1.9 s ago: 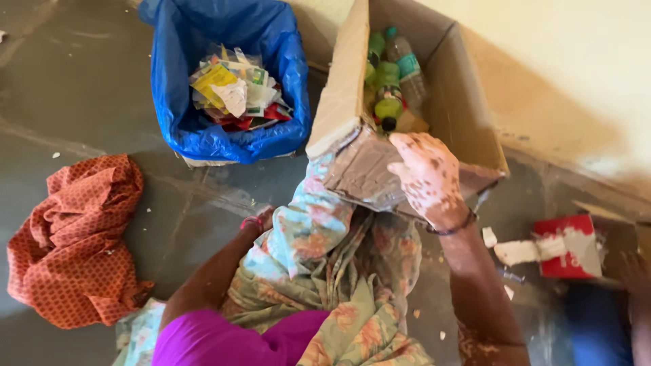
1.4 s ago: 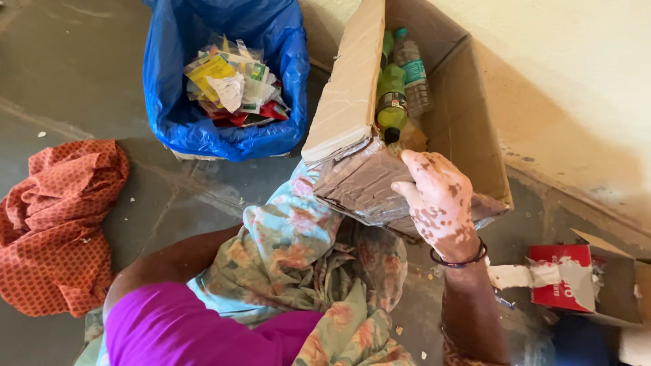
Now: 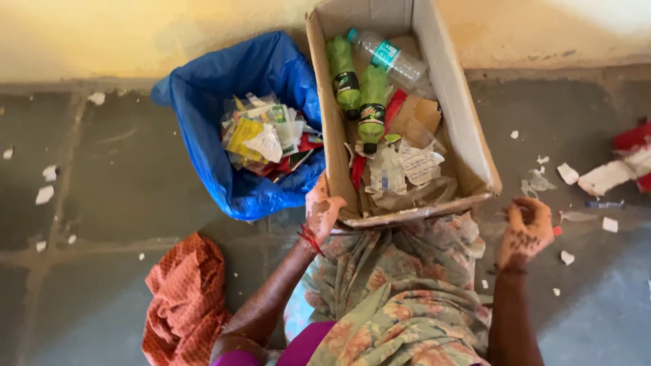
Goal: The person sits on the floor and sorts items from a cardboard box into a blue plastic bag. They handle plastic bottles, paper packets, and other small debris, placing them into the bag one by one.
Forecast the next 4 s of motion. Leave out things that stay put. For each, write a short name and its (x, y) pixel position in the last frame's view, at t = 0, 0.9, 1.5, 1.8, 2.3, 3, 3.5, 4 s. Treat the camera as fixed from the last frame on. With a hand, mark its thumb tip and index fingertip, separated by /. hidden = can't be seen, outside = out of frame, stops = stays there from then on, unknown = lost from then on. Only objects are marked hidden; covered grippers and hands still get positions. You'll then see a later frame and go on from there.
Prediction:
cardboard box: (399, 112) (403, 149) (394, 139) (401, 140) stops
bin lined with blue plastic bag: (249, 127) (249, 127) (249, 127) (249, 127) (256, 133) (271, 171) (265, 164) (260, 162)
green soda bottle: (372, 108) (372, 108) (372, 108) (372, 108) (370, 124) (269, 90) (302, 126) (298, 121)
clear water bottle with teal label: (389, 58) (389, 58) (389, 58) (389, 58) (389, 58) (389, 58) (389, 58) (373, 88)
left hand: (340, 201)/(331, 169) (339, 219)/(338, 179) (342, 221)/(327, 178) (346, 208)/(330, 179) (300, 192)/(302, 184) (290, 249)/(297, 238) (290, 239)/(291, 234) (293, 237)/(297, 229)
right hand: (509, 191)/(514, 188) (465, 186)/(471, 181) (481, 167)/(488, 158) (478, 118)/(485, 100) (385, 156)/(365, 153) (296, 70)/(300, 63) (306, 115)/(305, 114) (388, 99)/(395, 84)

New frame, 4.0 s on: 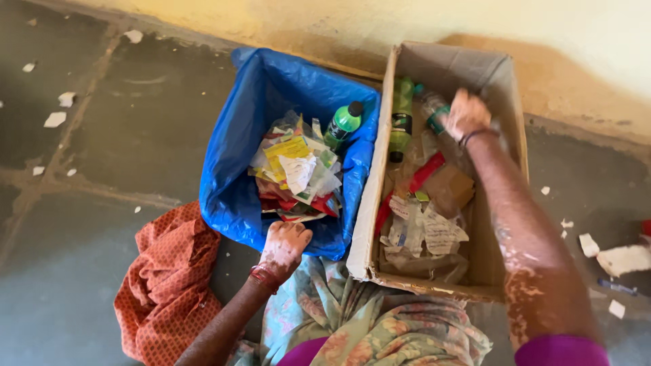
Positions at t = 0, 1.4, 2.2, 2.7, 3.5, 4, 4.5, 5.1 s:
clear water bottle with teal label: (435, 112) (321, 113) (325, 108) stops
green soda bottle: (401, 118) (401, 118) (423, 136) (271, 58) (291, 79) (317, 101) stops
long clear plastic wrapper: hidden hidden hidden hidden (398, 158) (409, 141) (425, 118) (453, 122)
left hand: (304, 243)/(310, 236) (325, 123)/(309, 108) (406, 173)/(399, 99) (291, 77)/(247, 25) (295, 96)/(259, 73) (432, 126)/(415, 105) (435, 139)/(428, 143) (433, 162)/(426, 151)
right hand: (439, 121)/(451, 108) (411, 172)/(411, 142) (434, 117)/(458, 99) (427, 182)/(435, 149) (425, 175)/(423, 167) (423, 161)/(420, 154) (437, 154)/(436, 141) (454, 128)/(455, 127)

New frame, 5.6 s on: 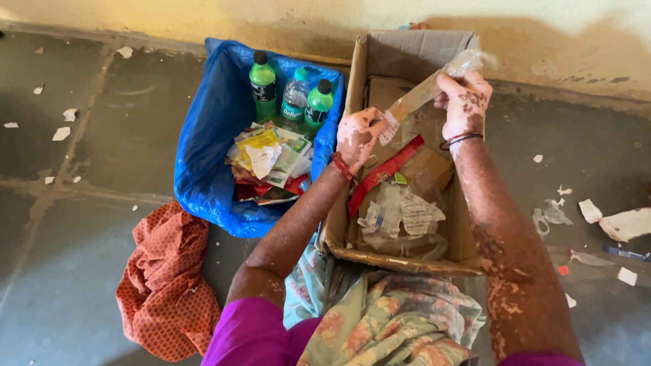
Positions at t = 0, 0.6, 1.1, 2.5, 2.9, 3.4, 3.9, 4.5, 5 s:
long clear plastic wrapper: (422, 94) (283, 119) (283, 152) stops
long red wrapper with silver back: (384, 171) (394, 160) (386, 159) (402, 98) (406, 98) (264, 80) (306, 88) stops
small clear plastic scrap: hidden hidden hidden hidden hidden hidden hidden (383, 118) (340, 94)
left hand: (388, 121)/(383, 121) (266, 155)/(260, 154) (359, 144)/(337, 119) (378, 135)/(376, 132) (374, 139)/(372, 133) (311, 93)/(292, 89) (329, 90)/(307, 78) (386, 130)/(374, 115) (339, 93)/(335, 92)
right hand: (440, 77)/(444, 79) (378, 171)/(379, 163) (355, 181)/(352, 171) (430, 58)/(418, 68) (443, 55)/(426, 66) (383, 147)/(386, 145) (386, 161)/(387, 159) (393, 125)/(388, 114) (404, 140)/(403, 133)

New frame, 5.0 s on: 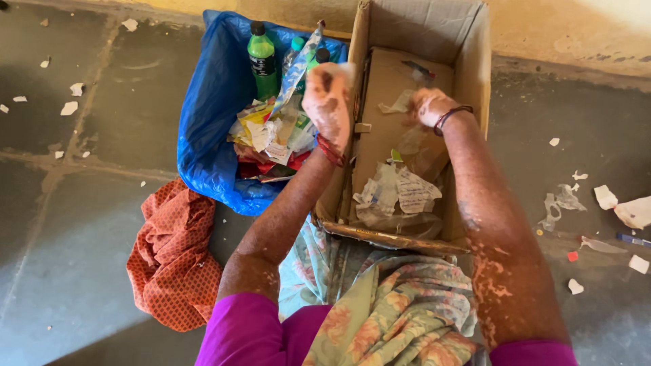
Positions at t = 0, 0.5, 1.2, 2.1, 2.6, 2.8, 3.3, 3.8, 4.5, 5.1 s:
small clear plastic scrap: (344, 75) (278, 115) (297, 117) hidden hidden hidden hidden hidden hidden hidden
square brown cardboard piece: (424, 155) (424, 155) (394, 110) (358, 56) (291, 112) stops
clear plastic pouch: hidden hidden hidden hidden hidden hidden (397, 117) (397, 105) (392, 105) (304, 61)
left hand: (341, 74)/(338, 72) (300, 79)/(269, 77) (384, 119)/(379, 109) (329, 67)/(333, 68) (324, 67)/(310, 59) (389, 93)/(386, 80) (386, 113)/(381, 102) (380, 103)/(375, 94) (375, 97)/(371, 95) (300, 76)/(288, 74)
right hand: (411, 124)/(410, 116) (416, 136)/(416, 128) (406, 101)/(405, 91) (407, 76)/(406, 78) (386, 152)/(385, 153) (380, 149)/(378, 151) (403, 103)/(398, 99) (394, 97)/(392, 92) (391, 105)/(392, 94) (377, 136)/(380, 126)

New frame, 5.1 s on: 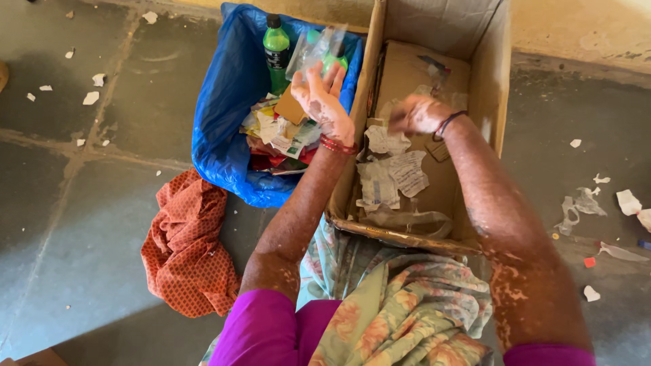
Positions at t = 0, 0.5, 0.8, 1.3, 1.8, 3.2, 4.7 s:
clear plastic pouch: (317, 55) (303, 105) (303, 105) hidden hidden hidden hidden
torn white paper piece: (387, 139) (388, 127) (415, 106) (278, 60) (293, 109) stops
off-white paper scrap: (403, 162) (403, 162) (403, 162) (403, 162) (396, 125) (299, 90) (299, 90)
paper scrap with handwriting: (410, 177) (410, 177) (410, 177) (410, 177) (410, 177) (388, 150) (272, 77)
small brown cardboard scrap: (438, 148) (438, 148) (438, 148) (438, 148) (438, 148) hidden (423, 111)
left hand: (312, 70)/(301, 68) (379, 75)/(376, 66) (402, 100)/(399, 88) (330, 66)/(285, 57) (398, 96)/(389, 83) (390, 87)/(391, 83) (390, 87)/(386, 82)
right hand: (389, 132)/(393, 122) (387, 118)/(385, 114) (418, 84)/(415, 88) (407, 151)/(413, 148) (400, 125)/(407, 114) (391, 148)/(392, 144) (421, 119)/(412, 106)

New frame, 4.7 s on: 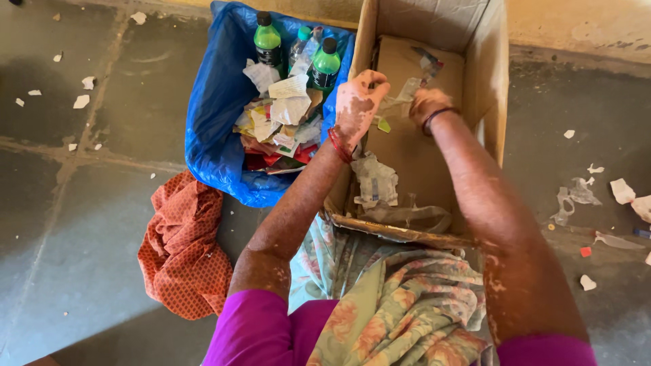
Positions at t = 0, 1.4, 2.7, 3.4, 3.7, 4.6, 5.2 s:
small brown cardboard scrap: (419, 108) (267, 97) (267, 97) (267, 97) (267, 97) (267, 97) hidden
small green and white scrap: (384, 125) hidden (401, 89) (406, 94) (411, 91) (372, 74) hidden
thin transparent plastic strip: hidden hidden (389, 100) (390, 79) (388, 82) (368, 86) hidden
left hand: (386, 85)/(381, 79) (373, 70)/(364, 57) (382, 83)/(383, 87) (373, 81)/(375, 86) (366, 77)/(370, 84) (359, 64)/(361, 68) (292, 106)/(269, 95)
right hand: (417, 116)/(408, 103) (392, 131)/(389, 125) (409, 86)/(405, 82) (408, 84)/(405, 87) (411, 78)/(410, 80) (398, 63)/(391, 64) (364, 98)/(366, 93)

